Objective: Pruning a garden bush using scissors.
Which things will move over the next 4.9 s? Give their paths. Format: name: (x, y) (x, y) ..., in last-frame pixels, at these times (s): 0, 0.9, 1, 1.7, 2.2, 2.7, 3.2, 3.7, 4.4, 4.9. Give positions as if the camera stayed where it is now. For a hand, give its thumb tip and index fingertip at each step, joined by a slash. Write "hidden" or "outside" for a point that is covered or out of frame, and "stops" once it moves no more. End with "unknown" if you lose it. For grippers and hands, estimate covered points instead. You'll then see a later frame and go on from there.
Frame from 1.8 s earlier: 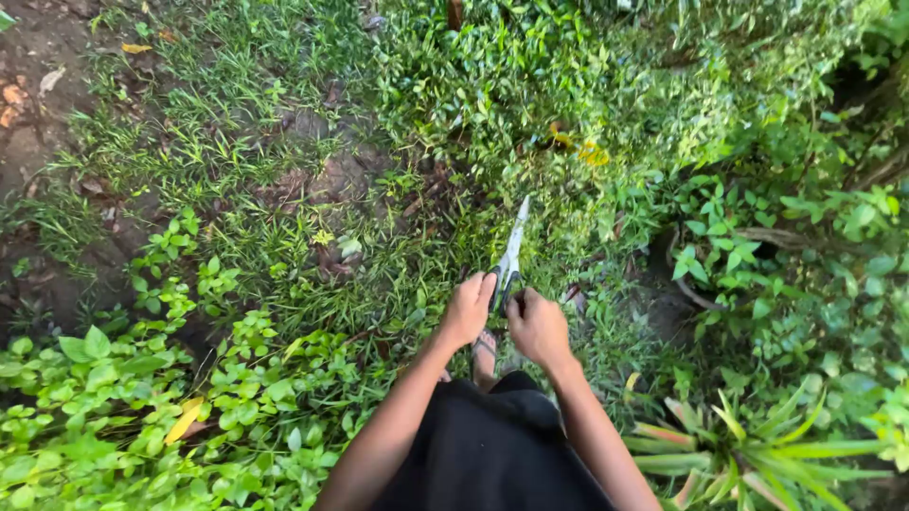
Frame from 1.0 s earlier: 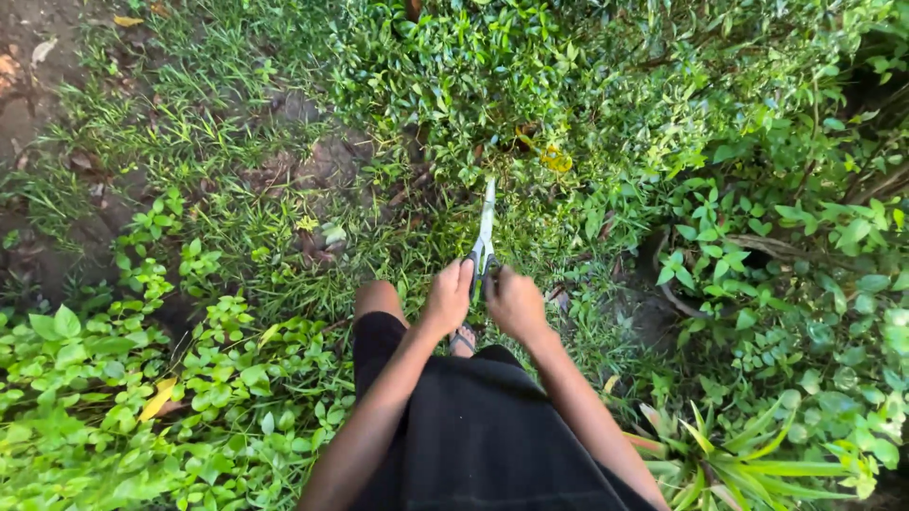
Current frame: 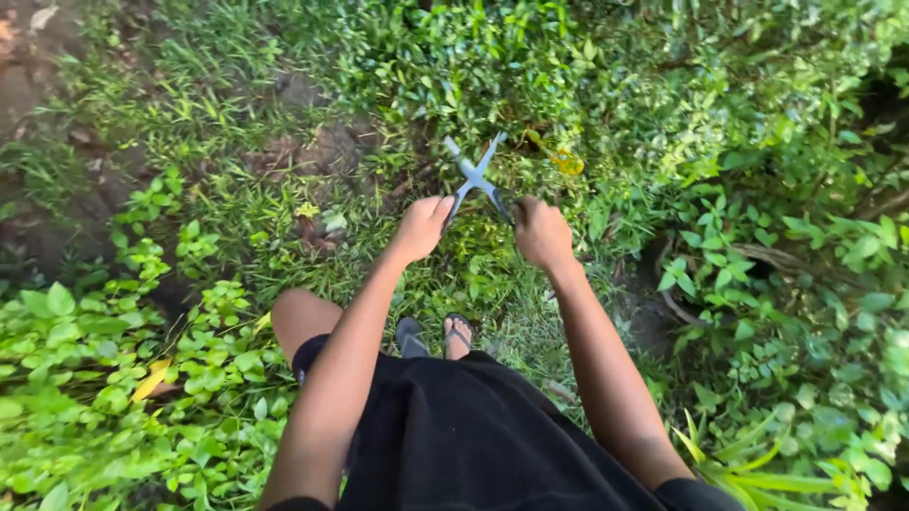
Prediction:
large steel scissors with black handles: (474, 179) (456, 207) (457, 210) (468, 205) (474, 214) (472, 205) (472, 221) (481, 227) (503, 243) (521, 276)
left hand: (450, 199)/(440, 221) (440, 231)/(438, 249) (435, 235)/(430, 255) (448, 230)/(445, 250) (460, 231)/(458, 247) (450, 224)/(441, 244) (456, 225)/(460, 236) (451, 243)/(446, 262) (476, 261)/(472, 278) (494, 279)/(482, 289)
right hand: (516, 208)/(520, 211) (490, 253)/(498, 241) (496, 250)/(504, 243) (488, 255)/(493, 250) (481, 254)/(491, 259) (510, 237)/(516, 246) (479, 251)/(486, 263) (514, 264)/(516, 263) (530, 287)/(528, 292) (548, 316)/(543, 315)

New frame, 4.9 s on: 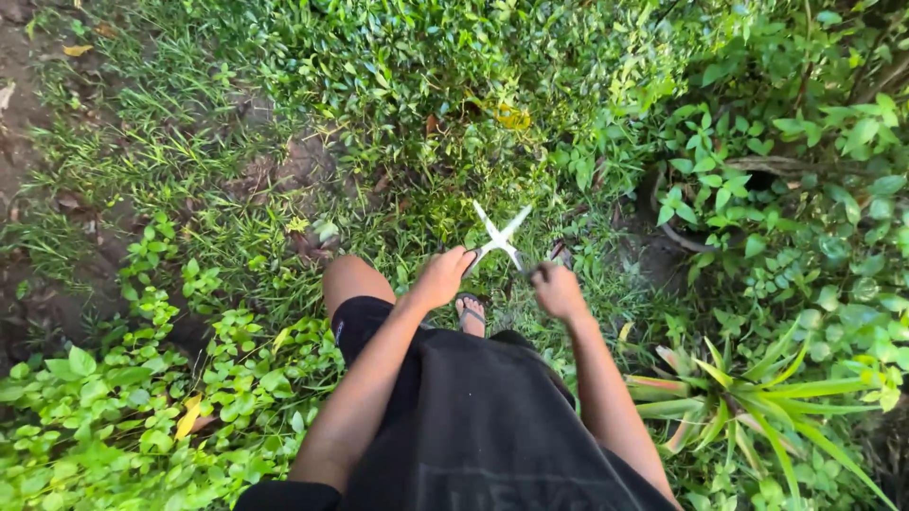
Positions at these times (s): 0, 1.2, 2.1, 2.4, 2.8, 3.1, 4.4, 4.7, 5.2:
large steel scissors with black handles: (498, 241) (502, 240) (501, 203) (500, 218) (504, 211) (504, 214) (541, 229) (543, 234) (558, 221)
left hand: (469, 251)/(462, 263) (486, 253)/(483, 265) (483, 220)/(479, 239) (484, 231)/(482, 246) (484, 234)/(475, 249) (477, 234)/(470, 251) (535, 250)/(524, 243) (532, 246)/(522, 256) (535, 244)/(520, 257)
right hand: (536, 275)/(532, 275) (508, 269)/(510, 271) (511, 238)/(516, 244) (503, 245)/(509, 254) (527, 249)/(529, 255) (529, 250)/(531, 251) (521, 251)/(529, 264) (538, 266)/(537, 272) (576, 263)/(578, 266)

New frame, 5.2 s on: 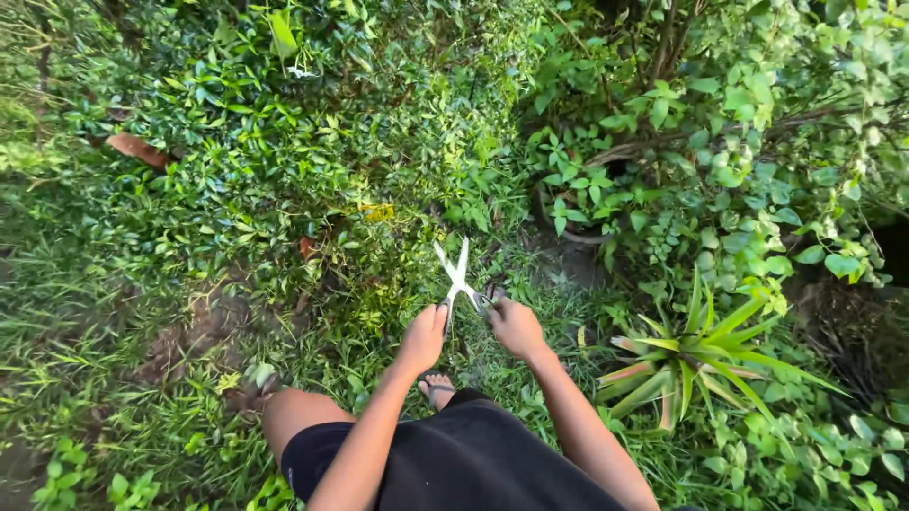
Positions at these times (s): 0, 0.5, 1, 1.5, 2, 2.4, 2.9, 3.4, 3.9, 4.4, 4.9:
large steel scissors with black handles: (459, 282) (439, 288) (430, 289) (417, 298) (382, 311) (364, 317) (331, 318) (292, 330) (242, 313) (120, 298) (2, 285)
left hand: (447, 312)/(441, 328) (433, 315)/(431, 325) (422, 314)/(421, 325) (409, 317)/(413, 328) (374, 342)/(380, 357) (355, 342)/(364, 355) (328, 360)/(338, 375) (285, 372)/(296, 389) (229, 351)/(241, 370) (115, 338)/(134, 348) outside/(1, 336)
right hand: (490, 312)/(494, 313) (457, 318)/(468, 320) (445, 324)/(456, 331) (439, 333)/(452, 340) (414, 348)/(426, 352) (388, 353)/(402, 354) (382, 328)/(391, 331) (350, 328)/(359, 324) (294, 322)/(302, 318) (135, 320)/(147, 316) (10, 318)/(30, 318)

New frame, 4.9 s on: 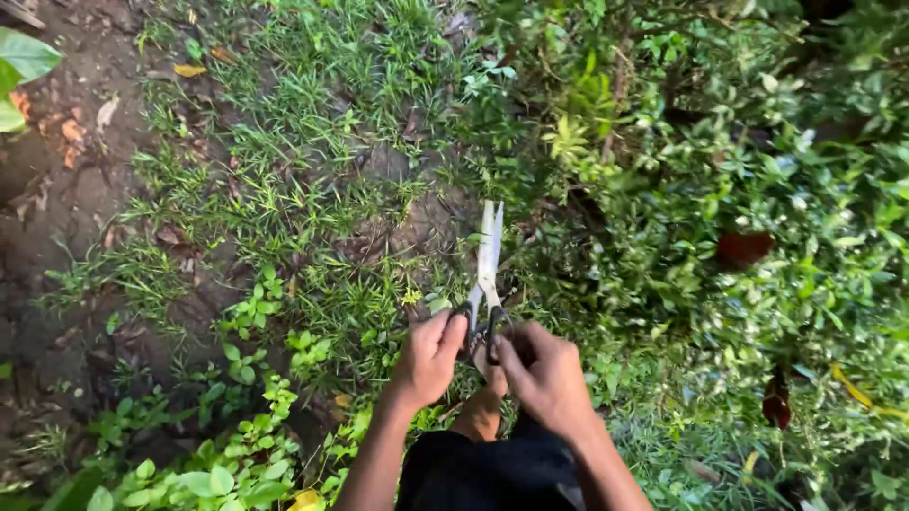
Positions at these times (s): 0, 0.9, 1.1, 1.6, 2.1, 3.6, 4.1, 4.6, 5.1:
large steel scissors with black handles: (486, 282) (459, 71) (518, 43) (562, 45) outside outside outside outside outside
left hand: (460, 321)/(460, 335) (412, 83)/(405, 103) (464, 34)/(440, 51) (518, 34)/(502, 52) outside outside outside outside outside
right hand: (501, 343)/(506, 342) (438, 127)/(447, 132) (514, 109)/(521, 110) (517, 90)/(523, 96) (597, 53)/(594, 70) outside outside outside outside

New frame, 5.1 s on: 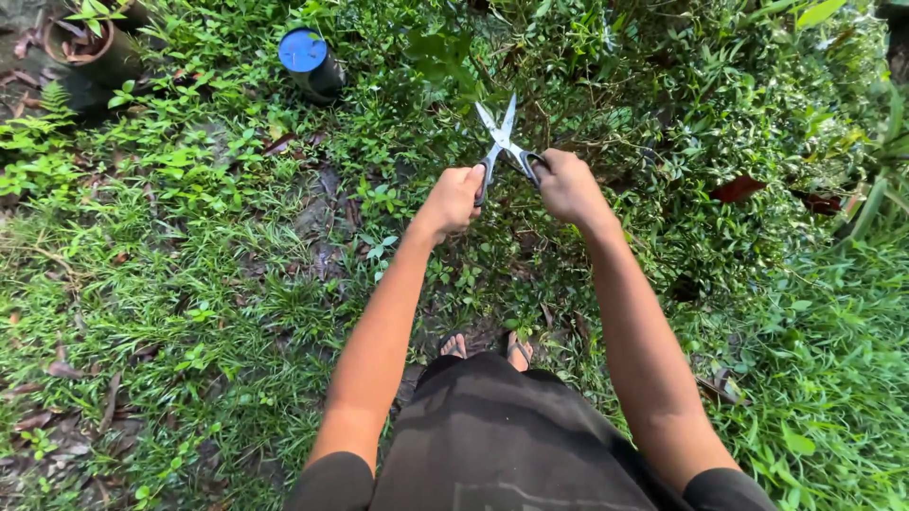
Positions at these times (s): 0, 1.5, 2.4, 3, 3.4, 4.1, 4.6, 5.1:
large steel scissors with black handles: (501, 141) (481, 254) (489, 234) (490, 227) (490, 231) (487, 206) (486, 218) (489, 266)
left hand: (481, 169)/(477, 199) (456, 276)/(447, 296) (470, 256)/(457, 274) (481, 254)/(490, 277) (473, 261)/(478, 286) (465, 232)/(462, 257) (476, 247)/(482, 265) (458, 285)/(456, 300)
right hand: (534, 165)/(544, 177) (522, 270)/(526, 268) (532, 242)/(537, 243) (513, 255)/(517, 257) (514, 263)/(518, 264) (520, 224)/(527, 231) (500, 245)/(509, 249) (526, 294)/(525, 286)

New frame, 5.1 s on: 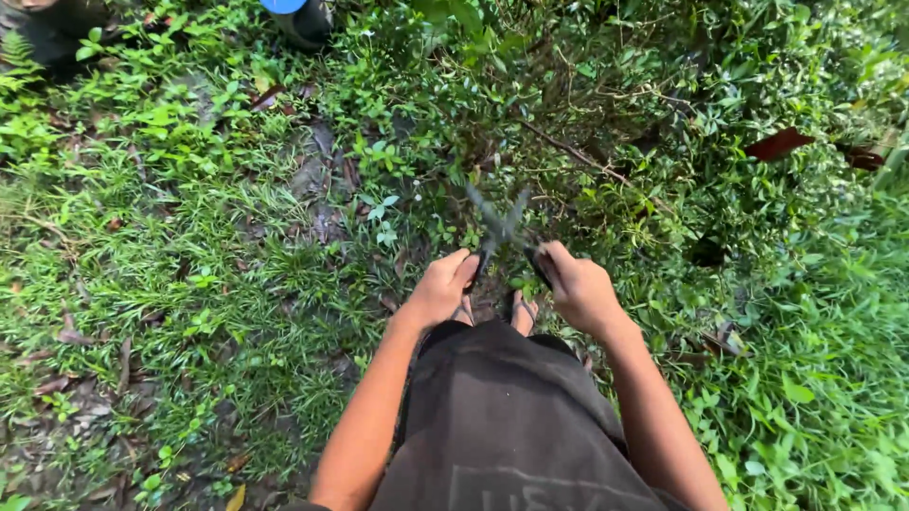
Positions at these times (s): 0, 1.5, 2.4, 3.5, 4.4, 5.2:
large steel scissors with black handles: (504, 234) (464, 228) (376, 186) (382, 49) (289, 54) (311, 21)
left hand: (472, 255)/(468, 270) (434, 250)/(430, 268) (360, 224)/(367, 251) (350, 54)/(340, 77) (278, 91)/(281, 121) (287, 48)/(284, 76)
right hand: (545, 264)/(542, 255) (509, 255)/(510, 244) (413, 222)/(415, 216) (396, 94)/(394, 103) (315, 94)/(317, 96) (332, 59)/(337, 61)

